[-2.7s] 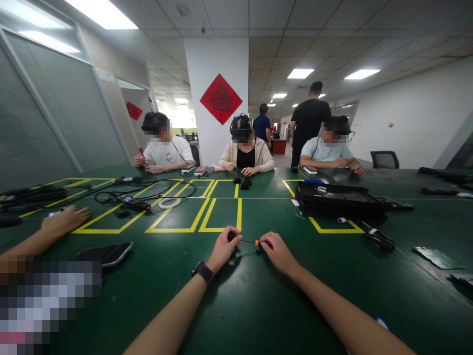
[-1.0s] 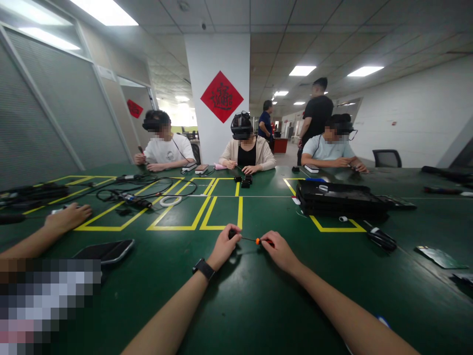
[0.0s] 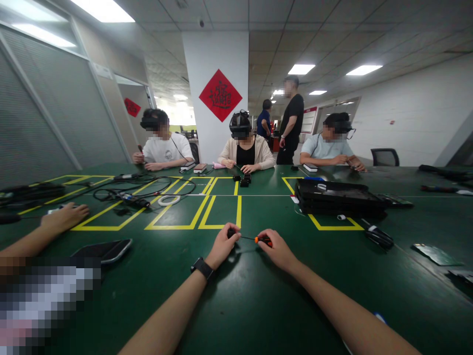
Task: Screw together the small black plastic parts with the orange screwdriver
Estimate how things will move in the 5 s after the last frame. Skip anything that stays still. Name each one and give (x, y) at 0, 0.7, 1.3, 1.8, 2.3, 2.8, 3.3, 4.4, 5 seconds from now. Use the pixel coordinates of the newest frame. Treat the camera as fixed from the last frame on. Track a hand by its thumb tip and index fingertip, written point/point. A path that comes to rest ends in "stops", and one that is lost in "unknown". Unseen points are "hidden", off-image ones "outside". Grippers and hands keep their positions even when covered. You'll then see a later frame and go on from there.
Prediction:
left hand: (239, 234)/(239, 232) (240, 234)/(240, 232) (240, 234)/(239, 232) (240, 233)/(239, 232) (235, 226)/(241, 233) (234, 225)/(241, 232) (234, 227)/(240, 232) (242, 234)/(241, 234) (241, 233)/(240, 234)

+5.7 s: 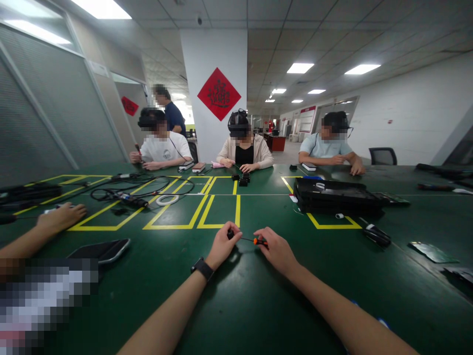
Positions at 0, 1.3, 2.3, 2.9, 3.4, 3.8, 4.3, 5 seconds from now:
small black plastic part: (231, 234) (230, 233) (230, 234) (232, 242) stops
left hand: (241, 233)/(238, 233) (241, 233)/(239, 233) (237, 228)/(238, 224) (234, 226)/(233, 216) (236, 228)/(238, 237) (236, 228)/(238, 236) (235, 227)/(238, 235) (239, 228)/(237, 236)

